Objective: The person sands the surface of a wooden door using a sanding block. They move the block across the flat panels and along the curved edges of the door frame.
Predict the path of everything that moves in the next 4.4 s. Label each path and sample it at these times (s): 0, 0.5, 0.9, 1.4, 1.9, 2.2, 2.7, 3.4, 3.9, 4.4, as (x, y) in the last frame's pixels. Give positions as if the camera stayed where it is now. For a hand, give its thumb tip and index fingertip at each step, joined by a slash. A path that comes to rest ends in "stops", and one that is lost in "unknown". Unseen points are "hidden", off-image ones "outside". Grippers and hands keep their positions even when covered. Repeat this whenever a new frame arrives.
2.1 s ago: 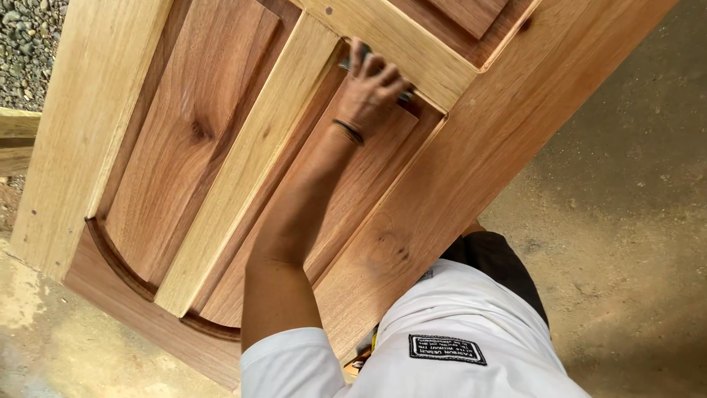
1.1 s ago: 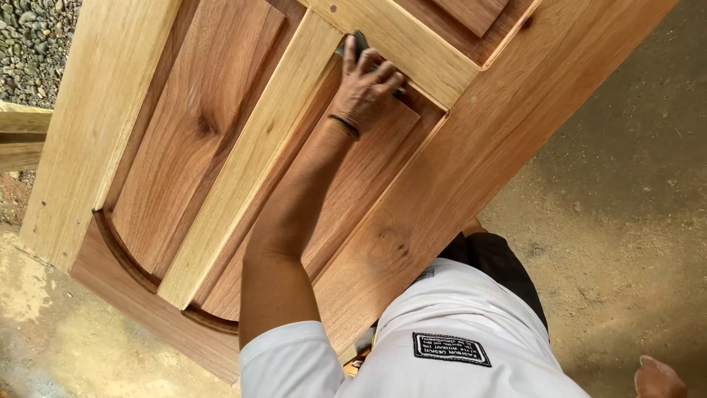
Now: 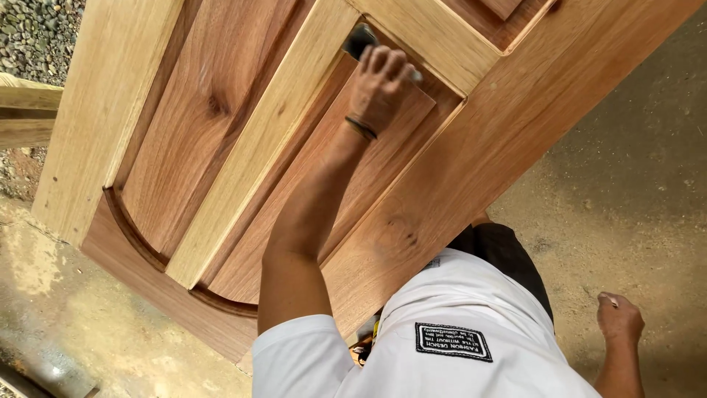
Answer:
dark sanding block: (369, 48) (376, 49) (410, 74) (452, 104) (433, 124) (452, 109) (446, 105) hidden hidden (359, 38)
left hand: (406, 72)/(409, 67) (414, 72)/(418, 64) (418, 101)/(415, 105) (437, 107)/(443, 102) (439, 127)/(428, 127) (440, 110)/(442, 114) (432, 107)/(439, 109) (351, 44)/(351, 39) (355, 35)/(359, 33) (357, 40)/(356, 40)
right hand: (604, 296)/(601, 296) (593, 290)/(591, 292) (577, 277)/(577, 277) (572, 284)/(567, 282) (575, 279)/(569, 276) (570, 274)/(563, 272) (567, 268)/(562, 266) (570, 274)/(564, 272) (568, 254)/(563, 251) (562, 246)/(555, 245)

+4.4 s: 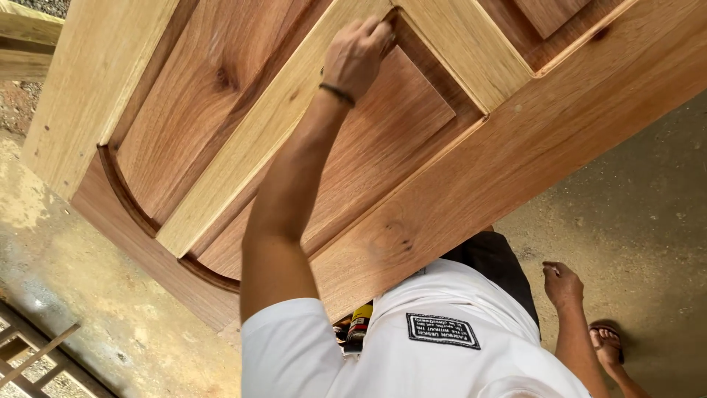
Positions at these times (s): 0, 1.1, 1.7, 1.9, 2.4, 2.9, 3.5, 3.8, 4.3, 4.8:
dark sanding block: (387, 33) (394, 33) (354, 81) (404, 160) (434, 193) (392, 244) (496, 164) (412, 246) (513, 165) (528, 190)
left hand: (385, 35)/(384, 35) (406, 36)/(398, 28) (359, 82)/(346, 92) (419, 169)/(417, 149) (452, 214)/(447, 181) (403, 253)/(404, 220) (508, 173)/(526, 145) (435, 260)/(437, 229) (546, 180)/(557, 140) (565, 211)/(575, 170)
right hand: (549, 268)/(543, 265) (556, 256)/(549, 254) (553, 261)/(546, 257) (540, 267)/(541, 262) (532, 281)/(528, 276) (532, 293)/(522, 289) (552, 280)/(550, 274) (545, 271)/(543, 267) (577, 278)/(570, 274) (575, 287)/(569, 284)

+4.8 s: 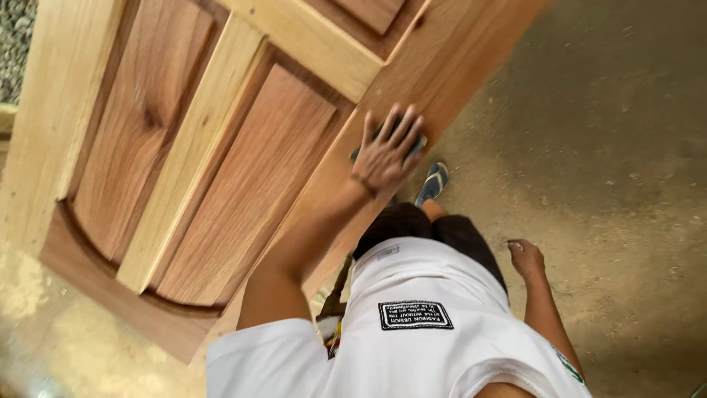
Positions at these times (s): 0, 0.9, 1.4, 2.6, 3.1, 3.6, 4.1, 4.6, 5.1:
dark sanding block: (391, 143) (371, 211) (359, 238) (363, 245) (491, 34) (340, 245) (451, 15) (280, 258) (298, 229)
left hand: (423, 152)/(424, 118) (399, 221)/(400, 191) (384, 246)/(394, 223) (384, 258)/(397, 241) (525, 54)/(535, 10) (361, 256)/(355, 228) (482, 27)/outside (301, 256)/(284, 238) (320, 232)/(306, 207)
right hand: (511, 244)/(508, 244) (484, 278)/(483, 275) (494, 278)/(493, 274) (474, 270)/(472, 269) (518, 257)/(515, 255) (478, 267)/(478, 267) (532, 253)/(522, 252) (482, 247)/(478, 253) (469, 226)/(470, 232)

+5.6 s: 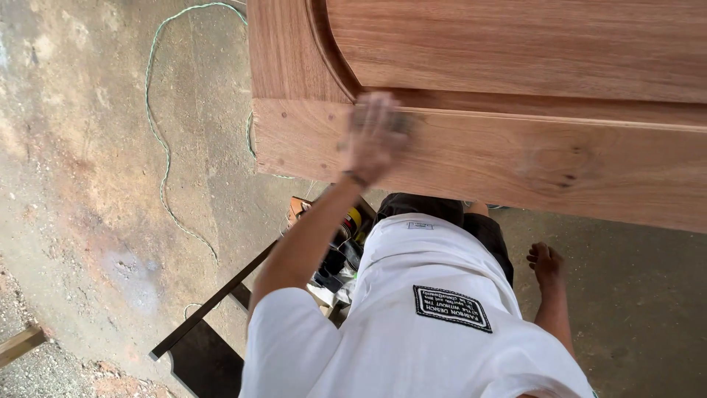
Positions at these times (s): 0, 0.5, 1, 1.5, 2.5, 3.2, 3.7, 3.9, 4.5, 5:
dark sanding block: (379, 124) (292, 105) (261, 108) (386, 79) (378, 83) (653, 90) (498, 93) (578, 95) (606, 97) (551, 162)
left hand: (393, 133)/(398, 100) (313, 108)/(298, 85) (279, 106)/(263, 84) (399, 97)/(406, 80) (404, 90)/(401, 88) (696, 104)/(689, 109) (506, 98)/(509, 97) (583, 102)/(587, 100) (610, 111)/(615, 100) (535, 186)/(570, 167)
right hand: (539, 243)/(532, 246) (535, 235)/(530, 239) (522, 232)/(514, 237) (521, 232)/(512, 238) (505, 259)/(496, 264) (530, 293)/(519, 294) (511, 280)/(502, 281) (518, 280)/(511, 280) (512, 293)/(507, 292) (525, 275)/(520, 272)

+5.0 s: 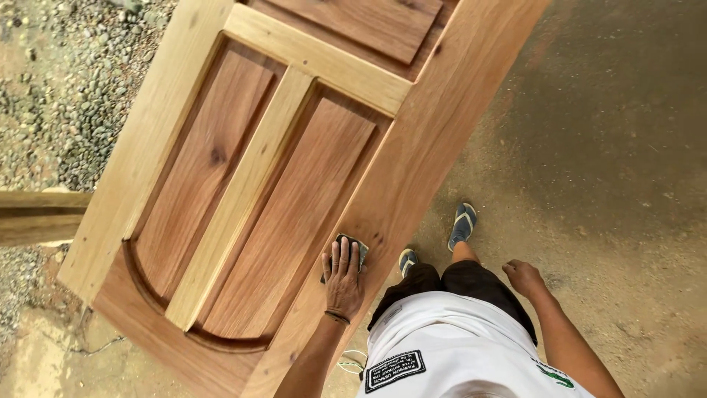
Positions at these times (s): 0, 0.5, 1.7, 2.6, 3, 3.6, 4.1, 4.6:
dark sanding block: (348, 254) (443, 56) (442, 127) (478, 117) (482, 117) (464, 161) outside (429, 183)
left hand: (365, 267)/(356, 244) (464, 66)/(461, 40) (459, 143)/(464, 113) (498, 130)/(509, 103) (502, 132)/(511, 105) (481, 181)/(493, 154) (586, 2)/outside (451, 197)/(450, 173)
right hand: (503, 265)/(505, 264) (557, 250)/(556, 258) (557, 234)/(556, 239) (565, 243)/(562, 248) (563, 248)/(560, 253) (568, 239)/(563, 244) (591, 240)/(585, 251) (560, 209)/(556, 217)

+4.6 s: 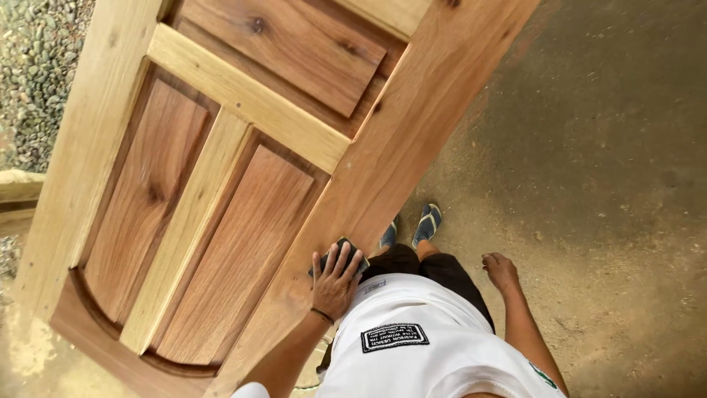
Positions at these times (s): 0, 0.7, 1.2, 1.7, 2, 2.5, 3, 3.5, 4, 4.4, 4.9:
dark sanding block: (339, 261) (390, 167) (413, 77) (380, 128) (425, 43) (407, 121) outside (451, 107) (523, 3) (485, 46) (504, 4)
left hand: (359, 274)/(359, 252) (413, 190)/(424, 160) (435, 90)/(437, 59) (399, 146)/(404, 118) (447, 60)/(454, 25) (429, 140)/(434, 107) outside (472, 125)/(486, 94) (549, 22)/outside (514, 66)/(525, 35) (531, 25)/outside
right hand: (485, 256)/(482, 260) (518, 262)/(514, 266) (521, 255)/(520, 256) (497, 193)/(498, 195) (503, 197)/(504, 199) (541, 183)/(540, 190) (560, 191)/(559, 197) (547, 186)/(544, 192) (570, 197)/(567, 202) (558, 188)/(555, 192) (568, 203)/(563, 207)

